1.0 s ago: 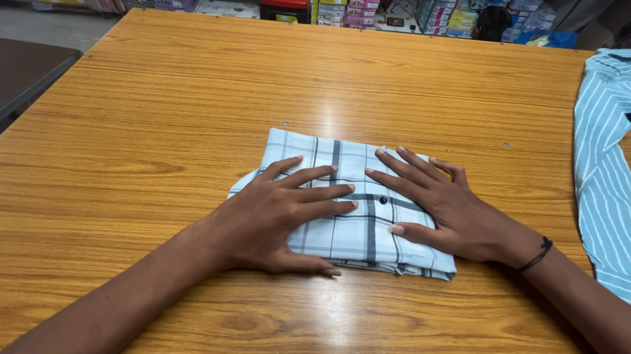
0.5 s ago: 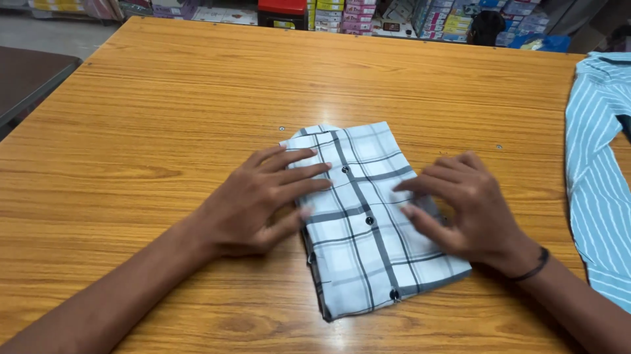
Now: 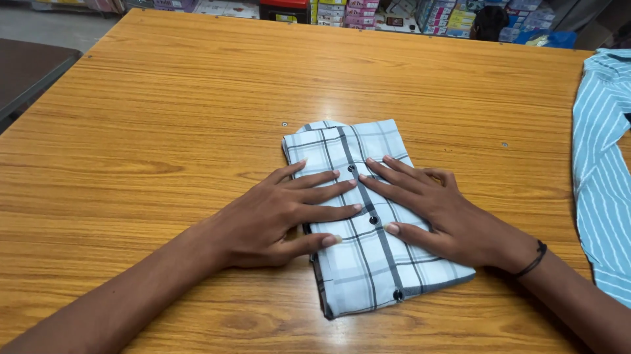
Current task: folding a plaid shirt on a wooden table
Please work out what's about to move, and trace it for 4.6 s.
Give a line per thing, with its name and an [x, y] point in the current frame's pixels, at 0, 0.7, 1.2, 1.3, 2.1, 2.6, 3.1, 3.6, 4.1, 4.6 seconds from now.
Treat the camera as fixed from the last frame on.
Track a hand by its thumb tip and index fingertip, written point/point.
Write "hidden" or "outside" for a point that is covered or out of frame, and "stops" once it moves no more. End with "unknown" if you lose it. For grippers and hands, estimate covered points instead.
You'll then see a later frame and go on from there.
left hand: [333, 244]/[359, 212] [333, 243]/[356, 213] [334, 242]/[355, 213] [334, 241]/[355, 213] [339, 279]/[371, 230] [343, 289]/[384, 236] [341, 337]/[387, 263] [342, 319]/[382, 269] [341, 316]/[385, 270] [333, 286]/[371, 247]
right hand: [391, 229]/[368, 180] [384, 247]/[360, 192] [382, 248]/[358, 195] [382, 248]/[358, 196] [383, 245]/[362, 189] [385, 243]/[362, 189] [384, 241]/[360, 187] [390, 234]/[360, 188] [393, 225]/[360, 188] [393, 217]/[368, 174]

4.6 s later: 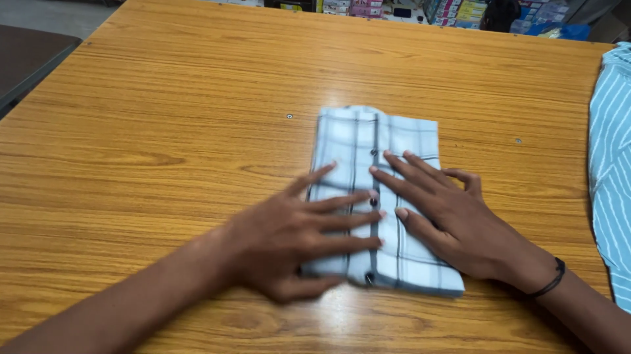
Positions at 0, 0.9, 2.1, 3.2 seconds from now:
white plaid shirt: [380, 200] [378, 187] [381, 186] [381, 215]
left hand: [342, 284]/[381, 244] [326, 210]/[348, 173] [338, 259]/[364, 216] [344, 244]/[367, 194]
right hand: [405, 214]/[379, 169] [416, 189]/[398, 153] [419, 193]/[402, 151] [398, 230]/[377, 169]

